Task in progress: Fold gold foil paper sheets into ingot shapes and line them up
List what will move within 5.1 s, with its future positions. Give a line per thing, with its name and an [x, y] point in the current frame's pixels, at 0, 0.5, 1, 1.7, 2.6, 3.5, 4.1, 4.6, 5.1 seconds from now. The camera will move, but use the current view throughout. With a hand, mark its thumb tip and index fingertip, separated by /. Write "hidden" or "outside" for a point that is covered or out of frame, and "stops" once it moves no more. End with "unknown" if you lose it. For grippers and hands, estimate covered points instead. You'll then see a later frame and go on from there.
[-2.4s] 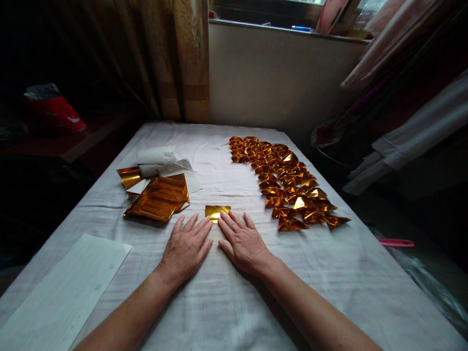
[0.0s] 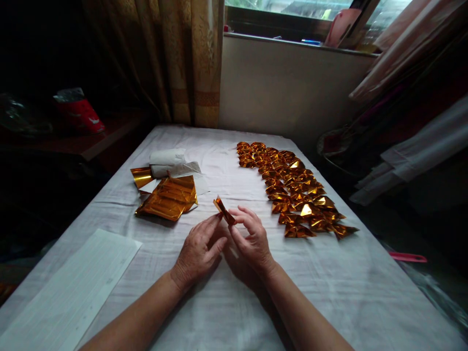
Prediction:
small gold foil sheet with white backing: [224, 212] [222, 209] [220, 226] [219, 221] [219, 219] [218, 220] [219, 221] [220, 220] [222, 223]
left hand: [223, 238]/[223, 214] [214, 226]/[219, 217] [206, 228]/[216, 217] [210, 234]/[212, 232] [224, 244]/[228, 231] [208, 249]/[214, 233] [207, 246]/[212, 232] [209, 233]/[211, 223] [211, 222]/[212, 217]
right hand: [233, 226]/[229, 226] [226, 233]/[216, 225] [236, 225]/[229, 222] [228, 235]/[224, 236] [231, 226]/[228, 214] [228, 232]/[222, 222] [237, 237]/[231, 225] [234, 234]/[232, 222] [239, 228]/[233, 228]

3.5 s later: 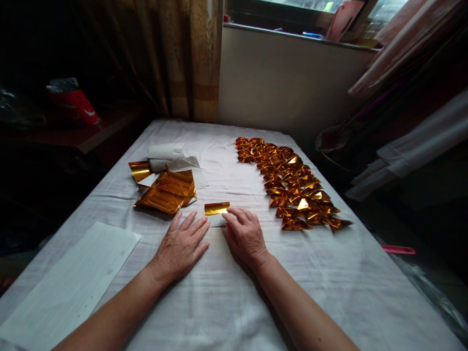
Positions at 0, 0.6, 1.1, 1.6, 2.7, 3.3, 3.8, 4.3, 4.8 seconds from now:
small gold foil sheet with white backing: [217, 214] [218, 214] [219, 214] [221, 216] [225, 221] stops
left hand: [207, 241]/[213, 226] [206, 239]/[211, 225] [208, 226]/[210, 216] [211, 215]/[211, 211] [222, 237]/[226, 222] [219, 230]/[223, 227] [217, 224]/[222, 214] [219, 231]/[226, 225] [224, 244]/[229, 230]
right hand: [227, 225]/[221, 215] [236, 230]/[230, 218] [232, 227]/[231, 215] [238, 221]/[232, 221] [243, 232]/[233, 220] [237, 225]/[231, 222] [233, 222]/[234, 226] [233, 220]/[234, 219] [234, 220]/[235, 221]

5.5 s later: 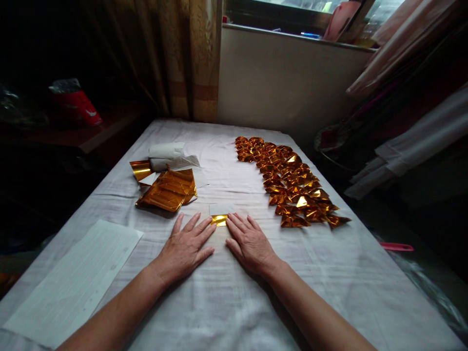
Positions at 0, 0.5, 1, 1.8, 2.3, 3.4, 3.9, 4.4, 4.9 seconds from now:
small gold foil sheet with white backing: [220, 218] [226, 216] [224, 217] [224, 218] [224, 217] [223, 218] [223, 217] [226, 216] [233, 216]
left hand: [214, 247]/[217, 227] [221, 246]/[222, 224] [220, 244]/[222, 225] [219, 226]/[219, 227] [218, 221]/[218, 218] [217, 217]/[219, 213] [214, 217]/[218, 212] [223, 228]/[226, 222] [229, 226]/[225, 222]
right hand: [228, 239]/[224, 221] [231, 241]/[230, 219] [221, 245]/[220, 220] [229, 232]/[226, 219] [224, 223]/[224, 226] [225, 219]/[226, 221] [228, 222]/[228, 225] [232, 221]/[230, 223] [248, 223]/[237, 217]

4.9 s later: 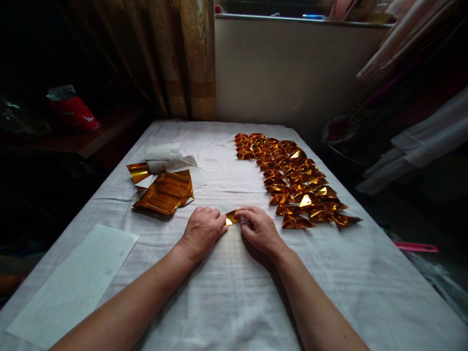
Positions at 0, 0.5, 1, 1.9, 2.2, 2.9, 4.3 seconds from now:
small gold foil sheet with white backing: [230, 217] [227, 219] [222, 219] [221, 220] [222, 221] [222, 222] [223, 210]
left hand: [226, 228]/[222, 224] [217, 223]/[217, 225] [216, 241]/[223, 231] [217, 241]/[226, 231] [216, 240]/[225, 232] [215, 234]/[223, 225] [214, 212]/[213, 209]
right hand: [247, 225]/[234, 219] [234, 222]/[230, 223] [232, 224]/[230, 224] [226, 223]/[231, 222] [231, 218]/[229, 219] [227, 231]/[223, 224] [232, 211]/[231, 212]

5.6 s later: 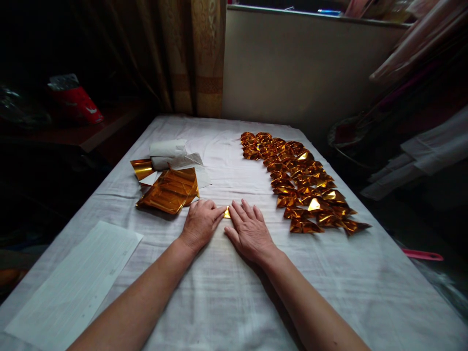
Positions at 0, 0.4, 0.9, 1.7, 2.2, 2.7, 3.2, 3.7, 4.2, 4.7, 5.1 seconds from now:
left hand: [223, 214]/[226, 210] [216, 216]/[222, 211] [236, 234]/[236, 214] [220, 230]/[222, 214] [219, 230]/[221, 214] [218, 230]/[220, 214] [217, 228]/[224, 209] [221, 229]/[231, 214] [220, 230]/[226, 216] [218, 228]/[223, 219] [222, 237]/[226, 230]

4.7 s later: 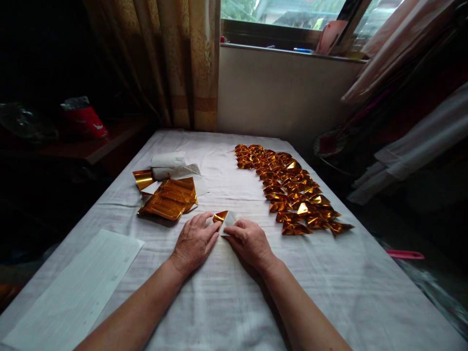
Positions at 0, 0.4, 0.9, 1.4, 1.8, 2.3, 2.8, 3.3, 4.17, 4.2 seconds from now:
left hand: [216, 232]/[221, 224] [220, 241]/[224, 234] [217, 241]/[223, 232] [220, 244]/[225, 235] [220, 243]/[224, 237] [218, 242]/[222, 237] [218, 238]/[225, 230] [214, 237]/[219, 230] [219, 233]/[222, 227] [219, 233]/[222, 228]
right hand: [227, 234]/[224, 232] [230, 235]/[227, 234] [228, 226]/[231, 230] [227, 227]/[231, 230] [234, 224]/[233, 226] [246, 223]/[235, 214] [237, 228]/[232, 219] [238, 226]/[230, 216] [235, 235]/[229, 214] [235, 235]/[229, 213]

